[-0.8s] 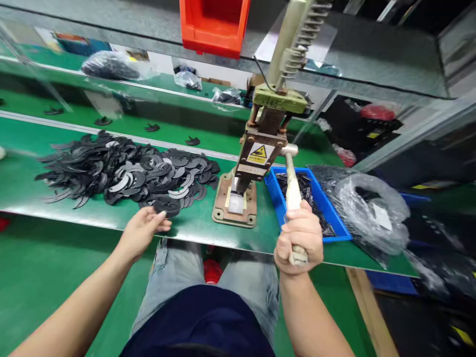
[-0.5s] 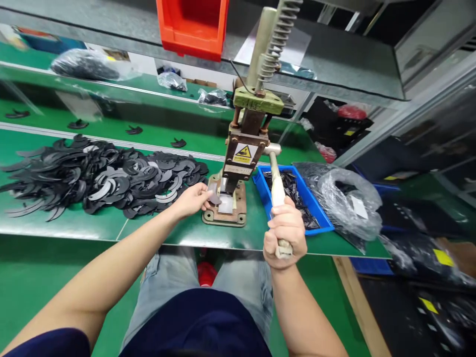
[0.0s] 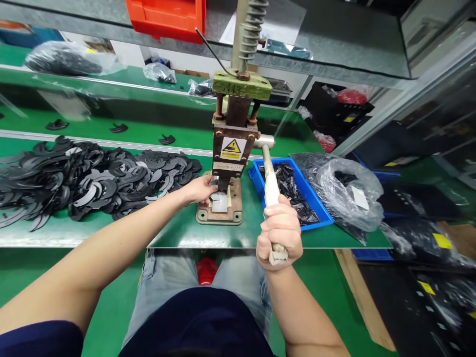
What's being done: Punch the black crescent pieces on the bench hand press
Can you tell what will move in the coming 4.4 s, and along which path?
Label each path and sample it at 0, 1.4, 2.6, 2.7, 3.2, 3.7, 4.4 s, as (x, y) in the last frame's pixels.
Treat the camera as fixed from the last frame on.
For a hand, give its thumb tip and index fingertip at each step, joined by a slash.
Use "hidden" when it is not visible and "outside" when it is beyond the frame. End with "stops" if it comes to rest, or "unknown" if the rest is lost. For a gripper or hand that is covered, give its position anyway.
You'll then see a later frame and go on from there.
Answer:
tape-wrapped press lever: (271, 190) (265, 185) (268, 189) (268, 190) (267, 188) (268, 187) (333, 131)
black crescent piece: (216, 185) (218, 189) (218, 189) (218, 189) (218, 189) (218, 189) (207, 209)
black crescent piece: hidden hidden (163, 197) (174, 194) (208, 183) (209, 183) (190, 205)
left hand: (222, 189)/(219, 187) (147, 225)/(142, 217) (171, 203)/(165, 192) (188, 199)/(184, 191) (215, 186)/(208, 190) (217, 187)/(208, 190) (204, 204)/(192, 211)
right hand: (261, 236)/(265, 239) (260, 229)/(267, 235) (260, 232)/(266, 236) (259, 231)/(266, 237) (261, 234)/(265, 236) (262, 236)/(265, 238) (232, 211)/(235, 202)

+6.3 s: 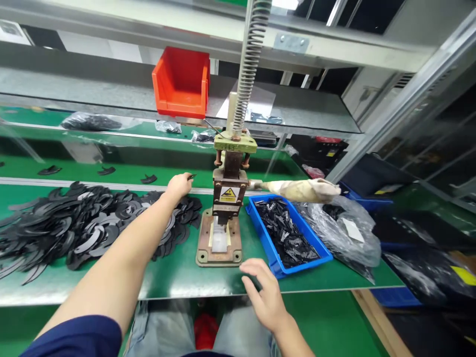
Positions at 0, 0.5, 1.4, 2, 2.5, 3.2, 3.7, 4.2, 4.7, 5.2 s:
tape-wrapped press lever: (296, 189) (296, 189) (296, 189) (296, 189) (296, 189) (296, 189) (290, 190) (265, 232) (254, 229) (255, 228)
black crescent piece: (191, 177) (188, 192) stops
black crescent piece: (191, 177) (188, 192) stops
small black clip: hidden hidden (264, 262) (228, 279) (227, 281) (222, 289) (212, 229) (216, 230) hidden hidden
left hand: (192, 182)/(192, 179) (193, 237)/(194, 238) (222, 281)/(222, 277) (228, 280)/(225, 281) (226, 281)/(224, 282) (223, 280)/(221, 270) (208, 232)/(209, 230) (213, 232)/(216, 232) (167, 252)/(169, 244) (180, 248)/(180, 236)
right hand: (246, 280)/(240, 272) (284, 250)/(285, 233) (257, 275)/(268, 248) (222, 297)/(234, 263) (221, 298)/(233, 264) (216, 308)/(226, 266) (276, 214)/(286, 189) (258, 248)/(266, 255) (255, 261)/(252, 258) (252, 266)/(257, 265)

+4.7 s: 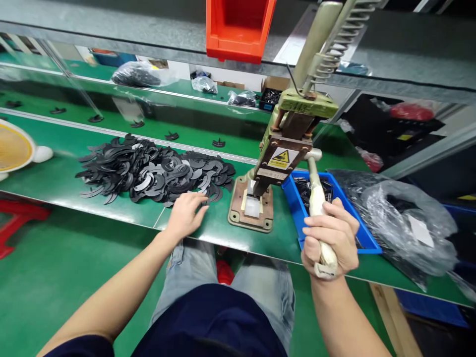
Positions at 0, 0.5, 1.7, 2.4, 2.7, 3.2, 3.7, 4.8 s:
tape-wrapped press lever: (318, 202) (321, 201) (327, 206) (327, 202) (327, 204) (327, 206) (327, 206) (318, 200)
black crescent piece: hidden hidden (237, 204) (249, 189) (250, 188) (249, 189) (250, 191) (253, 196)
left hand: (207, 208)/(209, 201) (217, 207)/(218, 197) (241, 197)/(232, 199) (257, 197)/(251, 194) (258, 198)/(253, 194) (258, 196)/(253, 193) (260, 195)/(252, 194) (181, 199)/(183, 193)
right hand: (307, 235)/(304, 232) (302, 239)/(310, 239) (303, 241)/(310, 241) (304, 241)/(311, 242) stops

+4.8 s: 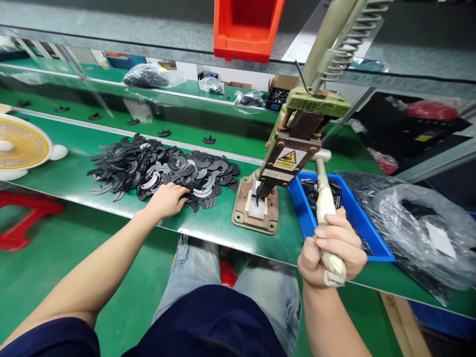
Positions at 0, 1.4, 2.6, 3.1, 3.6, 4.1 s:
tape-wrapped press lever: (326, 203) (327, 206) (329, 207) (327, 204) (440, 159) (436, 160)
black crescent piece: (258, 196) (258, 196) (258, 196) (258, 196) (254, 198) (259, 226)
black crescent piece: hidden (234, 192) (251, 189) (250, 189) (245, 199) (251, 214)
left hand: (186, 198)/(188, 193) (233, 197)/(229, 199) (254, 195)/(246, 194) (256, 197)/(246, 195) (254, 194)/(241, 196) (261, 222)/(245, 223)
right hand: (305, 237)/(321, 245) (309, 238)/(322, 247) (310, 239)/(320, 249) (308, 238)/(321, 250) (399, 196)/(425, 163) (253, 225)/(255, 225)

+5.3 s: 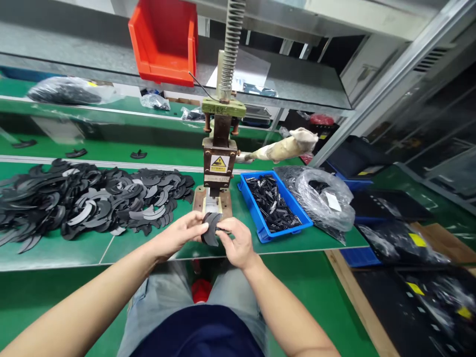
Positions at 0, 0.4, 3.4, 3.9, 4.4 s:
small black clip: (221, 230) (181, 158) hidden hidden hidden
black crescent piece: (210, 234) (179, 161) hidden hidden hidden
black crescent piece: (210, 223) (180, 159) hidden hidden hidden
left hand: (211, 225)/(207, 225) (179, 167)/(175, 168) unknown
right hand: (219, 233)/(215, 228) (239, 240)/(234, 236) (266, 221)/(271, 215) (267, 217)/(272, 214) (278, 221)/(274, 218)

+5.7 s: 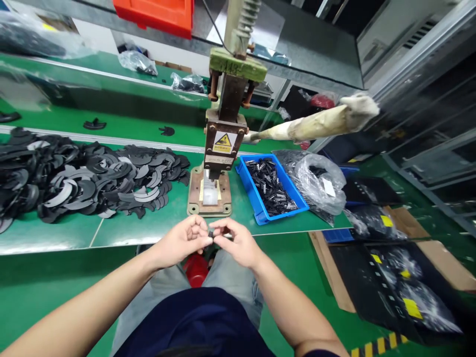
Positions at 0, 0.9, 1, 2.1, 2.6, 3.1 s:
tape-wrapped press lever: (312, 125) (261, 176) (260, 175) (258, 173) (259, 175) (262, 176)
small black clip: (210, 233) (207, 184) (205, 184) hidden hidden hidden
black crescent piece: hidden hidden hidden (86, 183) (127, 194) (178, 192)
left hand: (210, 234)/(205, 229) (205, 187)/(207, 183) (199, 190)/(201, 184) (103, 184)/(85, 183) (131, 190)/(129, 187) (185, 195)/(181, 198)
right hand: (217, 235)/(213, 225) (252, 216)/(257, 223) (251, 215)/(256, 222) (251, 211)/(256, 218) (253, 213)/(256, 220) (252, 215)/(256, 221)

